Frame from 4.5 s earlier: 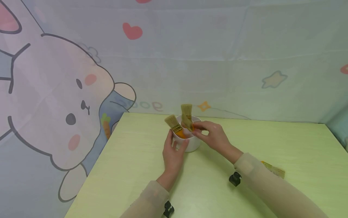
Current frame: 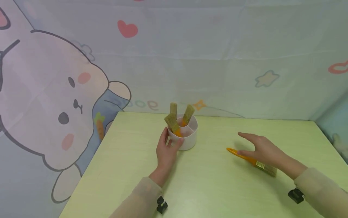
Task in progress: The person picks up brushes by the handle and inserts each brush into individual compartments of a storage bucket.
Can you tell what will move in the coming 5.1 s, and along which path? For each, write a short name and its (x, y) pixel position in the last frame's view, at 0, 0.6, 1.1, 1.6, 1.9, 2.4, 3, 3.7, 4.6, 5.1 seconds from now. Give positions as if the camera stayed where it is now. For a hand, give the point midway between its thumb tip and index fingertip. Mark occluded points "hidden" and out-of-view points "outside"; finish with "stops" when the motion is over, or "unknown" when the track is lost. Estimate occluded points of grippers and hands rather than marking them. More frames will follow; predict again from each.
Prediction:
orange-handled paintbrush: (254, 163) (254, 163) (248, 159) (245, 156) (237, 157) (236, 157) (241, 151) (243, 147) (233, 157) (233, 156)
right hand: (233, 141) (234, 153) (238, 163) (237, 162) (231, 163) (229, 168) (237, 162) (236, 152) (233, 160) (233, 157)

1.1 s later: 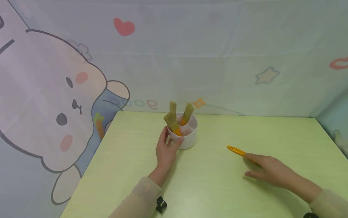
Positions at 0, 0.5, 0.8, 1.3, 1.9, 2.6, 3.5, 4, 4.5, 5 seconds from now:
orange-handled paintbrush: (249, 157) (245, 155) (237, 155) (237, 155) (242, 150) (244, 145) (233, 155) (234, 155) (232, 153) (228, 161)
right hand: (238, 161) (237, 160) (232, 161) (229, 167) (238, 160) (237, 150) (233, 158) (234, 155) (227, 154) (227, 161)

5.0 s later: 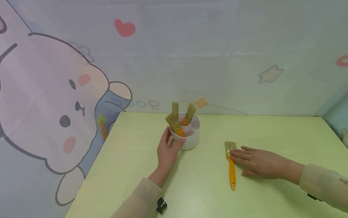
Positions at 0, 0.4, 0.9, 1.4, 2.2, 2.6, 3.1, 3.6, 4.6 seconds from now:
orange-handled paintbrush: (231, 162) (231, 157) (232, 155) (235, 154) (239, 149) (240, 149) (240, 150) (237, 144) (199, 112)
right hand: (230, 161) (230, 156) (228, 153) (232, 153) (238, 149) (238, 148) (238, 148) (235, 143) (198, 115)

